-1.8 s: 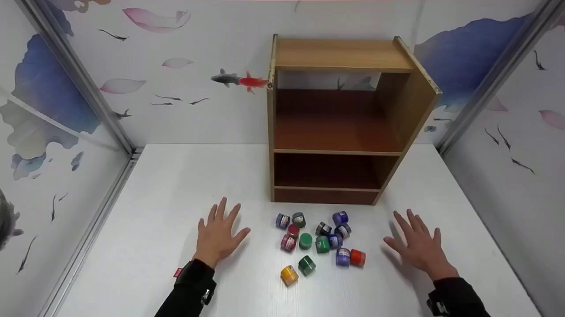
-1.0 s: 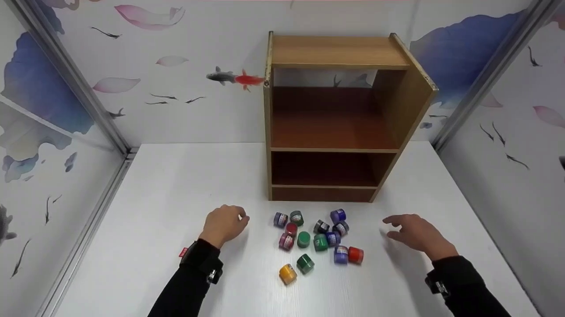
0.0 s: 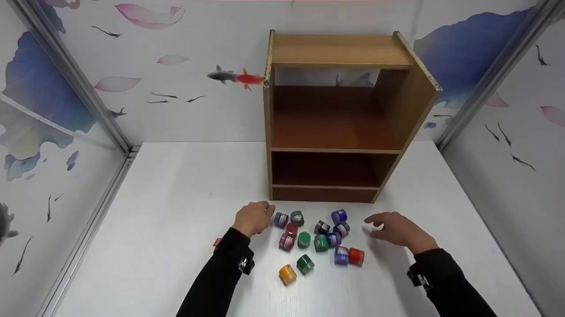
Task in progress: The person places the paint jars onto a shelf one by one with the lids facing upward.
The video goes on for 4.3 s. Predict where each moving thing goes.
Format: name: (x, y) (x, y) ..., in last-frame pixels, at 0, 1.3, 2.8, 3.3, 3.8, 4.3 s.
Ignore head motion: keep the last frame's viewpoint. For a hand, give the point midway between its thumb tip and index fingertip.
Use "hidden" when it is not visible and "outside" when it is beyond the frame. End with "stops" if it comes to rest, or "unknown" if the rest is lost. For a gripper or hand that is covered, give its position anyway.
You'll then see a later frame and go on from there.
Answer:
purple paint jar: (281, 219) (283, 221) (283, 219) (284, 219) (286, 214) (292, 206)
left hand: (277, 209) (285, 213) (288, 212) (289, 214) (292, 210) (298, 205)
right hand: (370, 230) (385, 177) stops

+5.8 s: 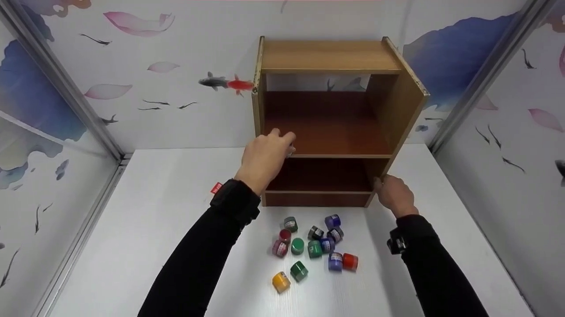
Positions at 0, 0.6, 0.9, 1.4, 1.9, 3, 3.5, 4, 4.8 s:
purple paint jar: (290, 150) (286, 143) hidden hidden hidden (275, 138) stops
left hand: (296, 148) (291, 140) (288, 137) (287, 135) (290, 131) (315, 204) (329, 221) (329, 217) (335, 218)

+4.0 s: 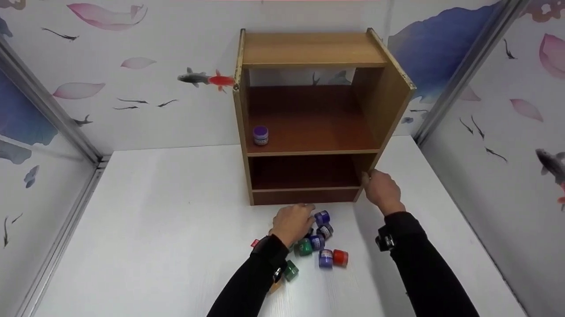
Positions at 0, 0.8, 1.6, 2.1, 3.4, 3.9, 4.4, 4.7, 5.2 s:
blue paint jar: (322, 217) (323, 217) (321, 214) (321, 214) (320, 215) (319, 214) (320, 211) (319, 209) (319, 206)
left hand: (318, 214) (325, 215) (324, 213) (324, 214) (328, 210) (324, 212) (324, 209) (321, 210) (325, 204)

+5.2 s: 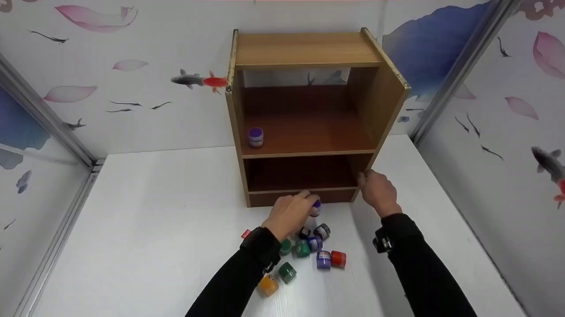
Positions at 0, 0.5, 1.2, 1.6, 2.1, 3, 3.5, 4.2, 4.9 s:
blue paint jar: (315, 207) (311, 199) (301, 173) (290, 147) (280, 136) (275, 136) stops
left hand: (321, 205) (319, 197) (306, 171) (295, 148) (281, 137) (277, 138) (279, 121) (304, 177) (318, 222)

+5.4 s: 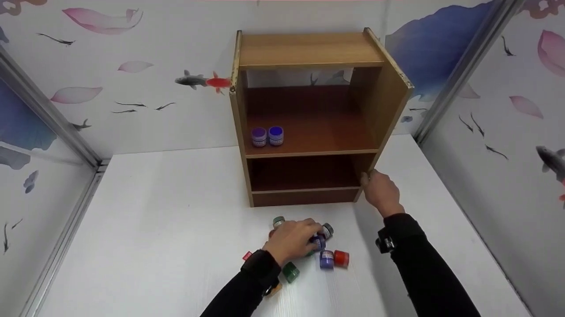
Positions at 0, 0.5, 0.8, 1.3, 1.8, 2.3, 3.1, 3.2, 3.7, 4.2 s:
blue paint jar: (319, 242) (321, 243) (323, 244) (323, 244) (322, 243) (320, 241) (317, 240) (318, 240) (318, 236) (320, 230)
left hand: (324, 239) (326, 240) (328, 241) (327, 242) (328, 242) (329, 239) (327, 240) (327, 240) (328, 236) (330, 228)

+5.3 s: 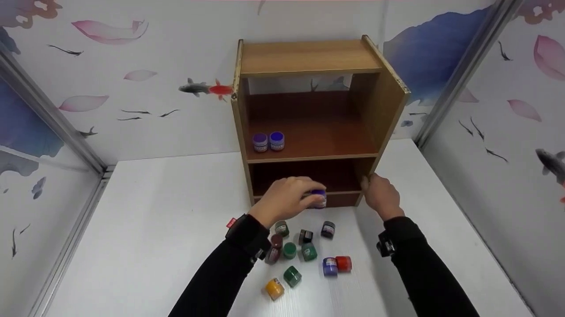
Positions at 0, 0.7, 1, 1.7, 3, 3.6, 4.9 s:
blue paint jar: (318, 198) (314, 169) (309, 155) (296, 141) (294, 140) hidden (293, 139)
left hand: (328, 194) (324, 167) (319, 152) (306, 139) (303, 137) (311, 135) (342, 253)

